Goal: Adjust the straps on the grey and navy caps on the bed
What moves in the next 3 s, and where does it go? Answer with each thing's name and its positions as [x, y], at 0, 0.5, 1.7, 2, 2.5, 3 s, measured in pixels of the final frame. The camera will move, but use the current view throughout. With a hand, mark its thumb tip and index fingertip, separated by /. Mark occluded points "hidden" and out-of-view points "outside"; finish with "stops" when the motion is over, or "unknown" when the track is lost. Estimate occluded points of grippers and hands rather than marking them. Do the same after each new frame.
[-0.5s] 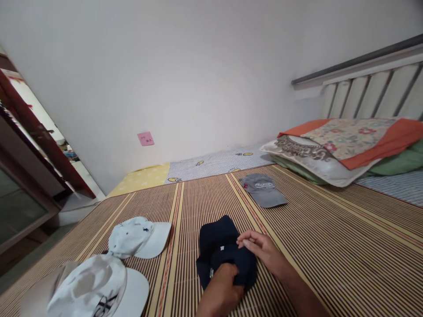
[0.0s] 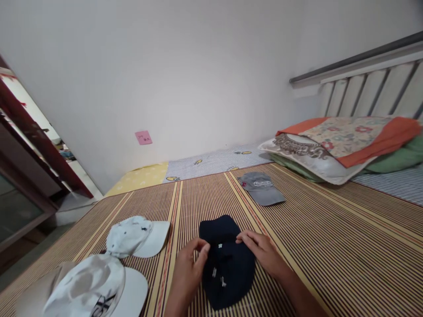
left hand: [210, 245]/[212, 254] [205, 249]/[208, 245] [202, 258]/[200, 261] [202, 260]/[202, 274] [203, 260]/[201, 253] [184, 240]/[184, 238]
right hand: [242, 233]/[237, 240] [251, 225]/[246, 226] [262, 241]/[252, 228] [274, 233]/[265, 243] [248, 258]/[248, 268] [260, 223]/[258, 221]

